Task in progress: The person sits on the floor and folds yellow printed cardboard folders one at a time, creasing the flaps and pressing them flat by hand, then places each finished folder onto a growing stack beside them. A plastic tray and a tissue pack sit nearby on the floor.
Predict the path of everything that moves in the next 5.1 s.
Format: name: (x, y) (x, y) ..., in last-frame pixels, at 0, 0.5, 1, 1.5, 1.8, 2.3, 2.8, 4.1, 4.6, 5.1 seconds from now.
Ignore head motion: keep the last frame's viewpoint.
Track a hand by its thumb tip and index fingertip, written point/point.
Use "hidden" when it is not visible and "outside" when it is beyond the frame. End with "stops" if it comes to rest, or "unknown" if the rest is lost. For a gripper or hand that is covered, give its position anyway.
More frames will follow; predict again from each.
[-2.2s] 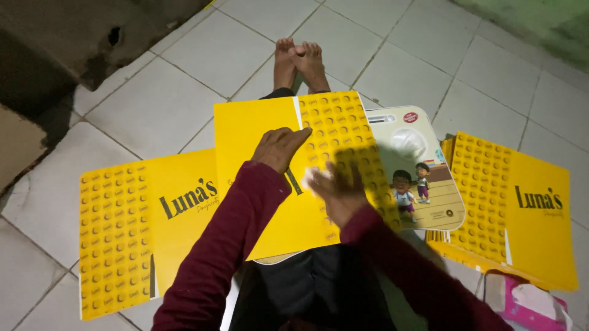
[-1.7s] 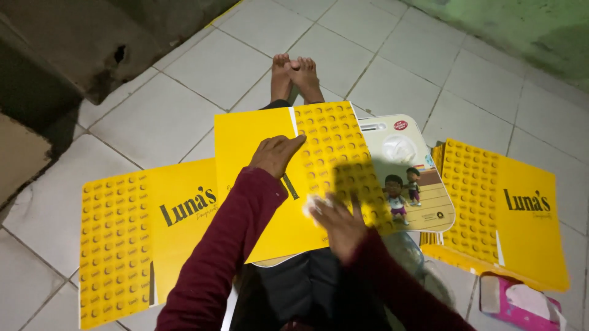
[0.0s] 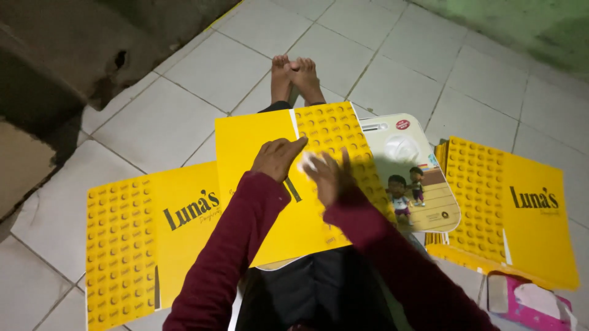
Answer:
crumpled white tissue: (308, 163) (315, 196) (311, 178) (310, 162) (310, 158) (316, 186) (317, 189) (314, 191) (314, 185) (307, 152)
left hand: (287, 158)/(304, 139) (295, 156)/(308, 139) (293, 157)/(306, 140) (295, 155)/(309, 138) (291, 157)/(306, 139) (296, 156)/(308, 138) (292, 156)/(308, 137) (291, 157)/(304, 136) (304, 148)/(303, 136) (288, 154)/(306, 135)
right hand: (328, 176)/(326, 158) (325, 216)/(316, 203) (329, 196)/(311, 183) (325, 183)/(309, 167) (329, 174)/(319, 160) (330, 204)/(313, 193) (328, 210)/(315, 194) (327, 203)/(311, 197) (320, 200)/(312, 191) (321, 170)/(305, 160)

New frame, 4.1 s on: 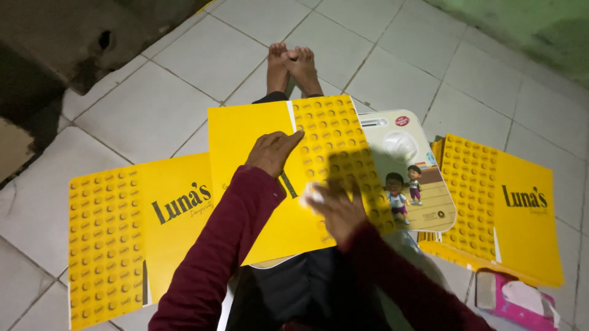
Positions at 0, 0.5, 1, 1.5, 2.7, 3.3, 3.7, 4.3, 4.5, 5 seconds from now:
yellow Luna's cardboard folder: (295, 175) (296, 177) (295, 177) (298, 184) (301, 173) (306, 188) (306, 191) (305, 189) (308, 189) (307, 184)
crumpled white tissue: (310, 195) (310, 188) (303, 152) (329, 249) (413, 170) stops
left hand: (285, 156)/(299, 135) (299, 148)/(298, 134) (283, 153)/(301, 134) (298, 141)/(296, 143) (302, 240)/(304, 223) (298, 241)/(298, 227) (300, 240)/(294, 235) (300, 238)/(300, 230) stops
right hand: (323, 204)/(306, 198) (316, 201)/(308, 191) (317, 169)/(300, 158) (335, 255)/(323, 247) (356, 232)/(355, 221) (356, 244)/(354, 231) (324, 229)/(322, 231) (326, 232)/(322, 234) (330, 235)/(329, 241) (325, 229)/(327, 229)

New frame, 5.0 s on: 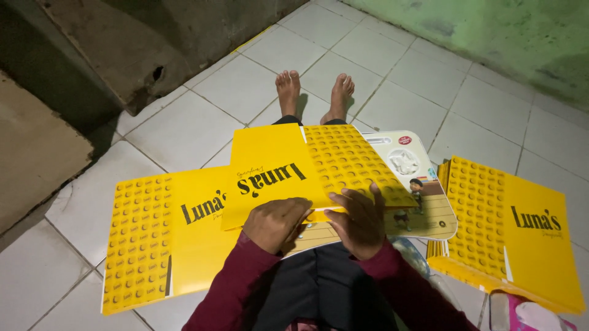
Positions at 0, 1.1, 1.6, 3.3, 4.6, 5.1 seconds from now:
yellow Luna's cardboard folder: (313, 171) (310, 172) (312, 173) (302, 172) (303, 173) (302, 178)
crumpled white tissue: (402, 161) (402, 161) (402, 161) (392, 150) (315, 211) (306, 187)
left hand: (309, 213)/(307, 208) (309, 212)/(307, 209) (309, 213)/(310, 206) (329, 235)/(320, 220) (303, 231)/(304, 225) (302, 232)/(299, 224)
right hand: (328, 216)/(329, 211) (346, 206)/(344, 199) (349, 208)/(347, 204) (394, 159)/(393, 162) (318, 225)/(314, 219) (313, 198)/(304, 194)

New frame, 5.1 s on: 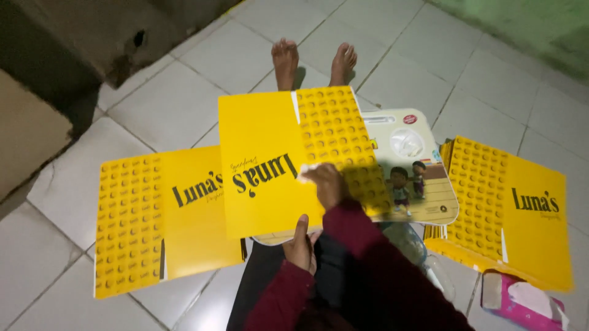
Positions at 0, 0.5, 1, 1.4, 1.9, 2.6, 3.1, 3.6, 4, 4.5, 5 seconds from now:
yellow Luna's cardboard folder: (303, 159) (307, 154) (306, 153) (308, 152) (307, 148) (304, 145) (302, 148) (305, 145) (305, 140) (304, 143) (304, 146)
crumpled white tissue: (307, 173) (338, 198) (332, 204) (336, 202) (341, 209) (331, 214) (324, 216) (334, 184) (324, 178) (331, 197) (326, 185)
left hand: (302, 217)/(299, 208) (317, 224)/(306, 211) (318, 226)/(310, 214) (316, 222)/(314, 202) (319, 207)/(328, 201) (320, 203)/(328, 196) (317, 208)/(325, 197) (326, 231)/(324, 204) (326, 234)/(322, 206) (321, 233)/(318, 208) (319, 228)/(317, 207)
right hand: (314, 180)/(305, 177) (337, 216)/(332, 196) (336, 218)/(330, 205) (342, 214)/(333, 203) (345, 221)/(341, 210) (327, 214)/(325, 206) (324, 228)/(318, 217) (337, 197)/(333, 184) (332, 196)/(319, 180) (338, 218)/(325, 201) (329, 208)/(318, 193)

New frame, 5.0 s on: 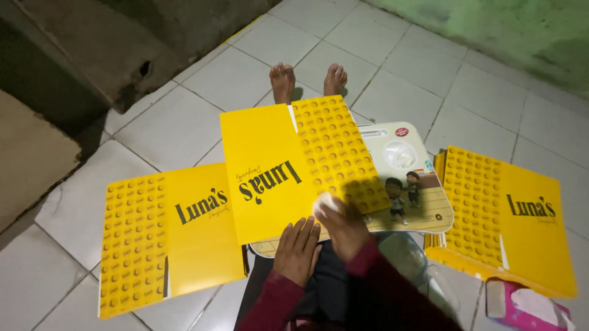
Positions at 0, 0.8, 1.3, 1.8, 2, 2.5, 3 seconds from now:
yellow Luna's cardboard folder: (302, 167) (303, 169) (291, 174) (105, 222) (129, 227) (168, 238) (192, 233)
crumpled white tissue: (324, 204) (348, 169) (361, 151) (207, 199) (199, 217) (222, 229) (307, 210)
left hand: (320, 247)/(316, 226) (320, 240)/(320, 221) (233, 225)/(212, 209) (14, 301)/outside (58, 284)/(37, 278) (116, 278)/(96, 278) (193, 219)/(187, 207)
right hand: (328, 227)/(317, 212) (312, 132)/(307, 133) (348, 154)/(360, 138) (196, 213)/(201, 181) (194, 222)/(197, 201) (221, 232)/(223, 216) (314, 222)/(325, 201)

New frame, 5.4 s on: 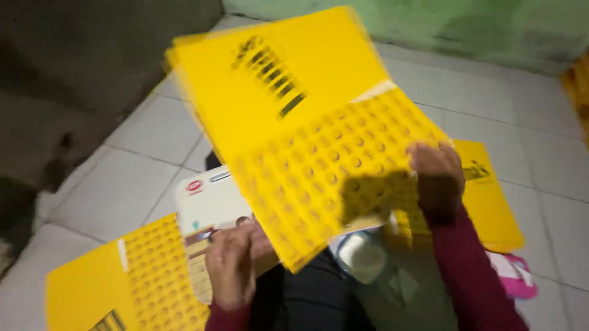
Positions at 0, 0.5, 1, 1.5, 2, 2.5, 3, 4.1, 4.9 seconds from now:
yellow Luna's cardboard folder: (308, 138) (252, 213) (249, 213) (241, 217) (243, 215) (245, 217) stops
left hand: (252, 234)/(259, 225) (257, 286)/(270, 274) (255, 281)/(267, 278) (256, 286)/(274, 288) (244, 299)/(252, 284) (192, 297)/(196, 274) (242, 275)/(244, 263) (243, 275)/(243, 261) (238, 274)/(243, 261)
right hand: (435, 161)/(420, 157) (307, 166)/(297, 160) (281, 270)/(277, 252) (321, 228)/(318, 224) (327, 241)/(324, 244) (281, 278)/(280, 271) (412, 297)/(418, 294) (408, 265)/(416, 264) (374, 246)/(373, 244)

